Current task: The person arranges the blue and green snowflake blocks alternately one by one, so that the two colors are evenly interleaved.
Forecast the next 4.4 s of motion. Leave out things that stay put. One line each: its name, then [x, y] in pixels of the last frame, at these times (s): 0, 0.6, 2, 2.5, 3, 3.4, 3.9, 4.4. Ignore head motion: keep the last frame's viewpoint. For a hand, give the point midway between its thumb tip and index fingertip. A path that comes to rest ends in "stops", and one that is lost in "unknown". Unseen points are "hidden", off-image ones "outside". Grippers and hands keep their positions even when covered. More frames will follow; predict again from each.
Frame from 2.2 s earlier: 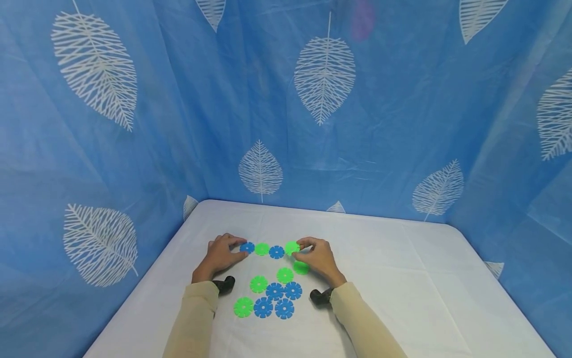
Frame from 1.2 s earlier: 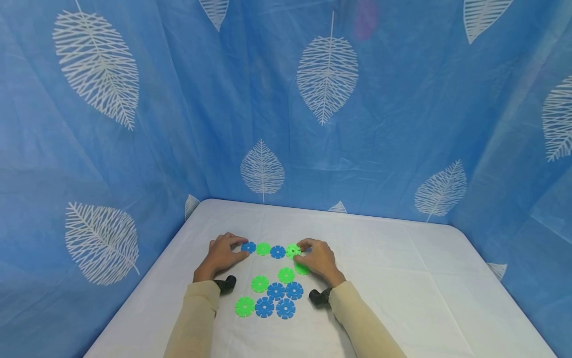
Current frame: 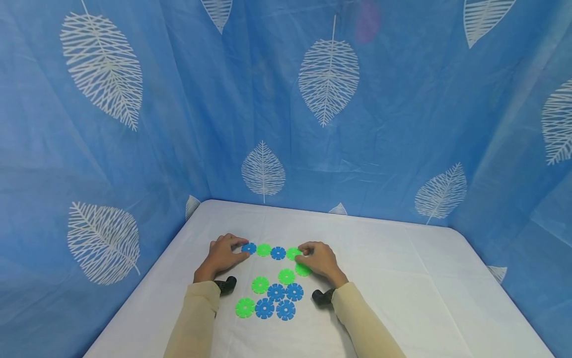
right hand: [299, 255] [302, 252] [301, 277] [300, 285] [300, 290] stops

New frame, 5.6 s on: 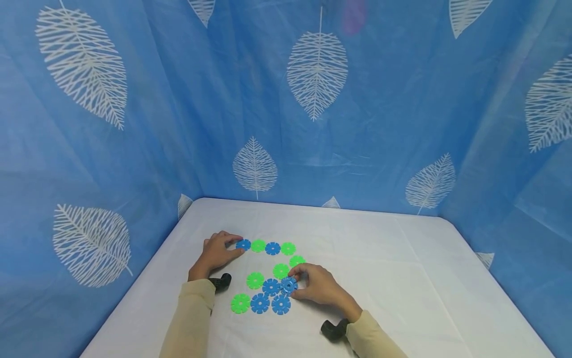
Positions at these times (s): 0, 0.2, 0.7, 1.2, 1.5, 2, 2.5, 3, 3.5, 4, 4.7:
blue snowflake block: [289, 285] [288, 284] [288, 286] [288, 286] [288, 283] [287, 276] [290, 263] [295, 247] [298, 240] [299, 241] [303, 248]
right hand: [291, 289] [291, 288] [292, 289] [293, 290] [293, 286] [293, 279] [296, 266] [301, 250] [303, 243] [303, 244] [306, 249]

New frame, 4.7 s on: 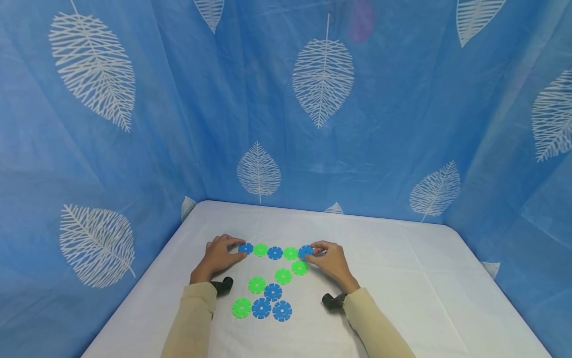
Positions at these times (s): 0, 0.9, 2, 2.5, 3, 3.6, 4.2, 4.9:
right hand: [309, 253] [311, 257] [311, 256] [312, 253] [307, 257] [300, 267] stops

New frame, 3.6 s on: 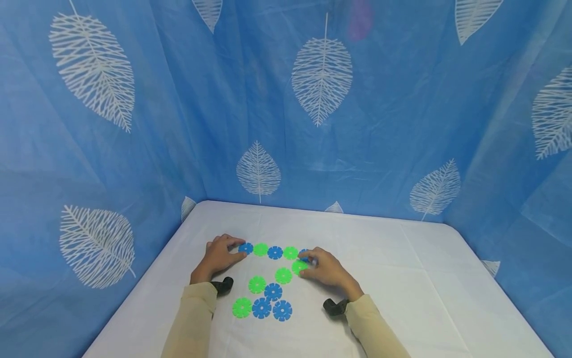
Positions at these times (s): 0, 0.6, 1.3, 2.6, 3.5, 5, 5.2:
green snowflake block: [300, 267] [301, 268] [299, 268] [314, 255] [326, 251] [324, 257] [324, 258]
right hand: [300, 267] [300, 270] [299, 270] [316, 257] [327, 251] [324, 259] [324, 259]

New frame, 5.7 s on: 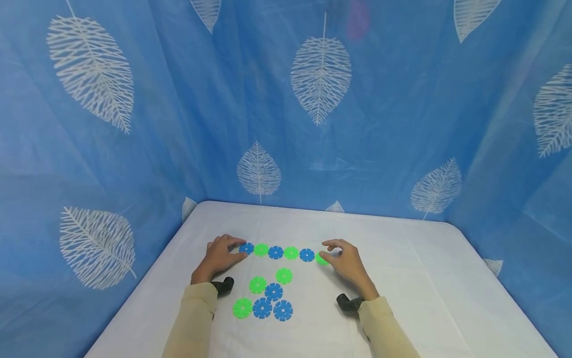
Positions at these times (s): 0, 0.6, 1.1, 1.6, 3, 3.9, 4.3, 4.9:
right hand: [324, 250] [315, 244] [290, 275] [283, 290] [282, 314] stops

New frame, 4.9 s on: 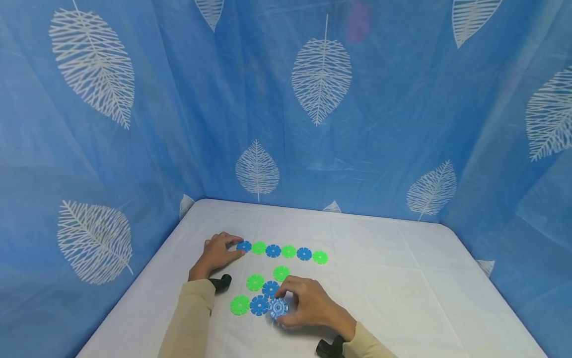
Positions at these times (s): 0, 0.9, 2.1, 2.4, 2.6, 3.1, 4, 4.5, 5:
blue snowflake block: [278, 308] [306, 251] [336, 248] [339, 253] [340, 256] [338, 258] stops
right hand: [278, 312] [307, 254] [338, 251] [340, 255] [340, 257] [338, 259] [339, 261] [339, 249] [332, 236]

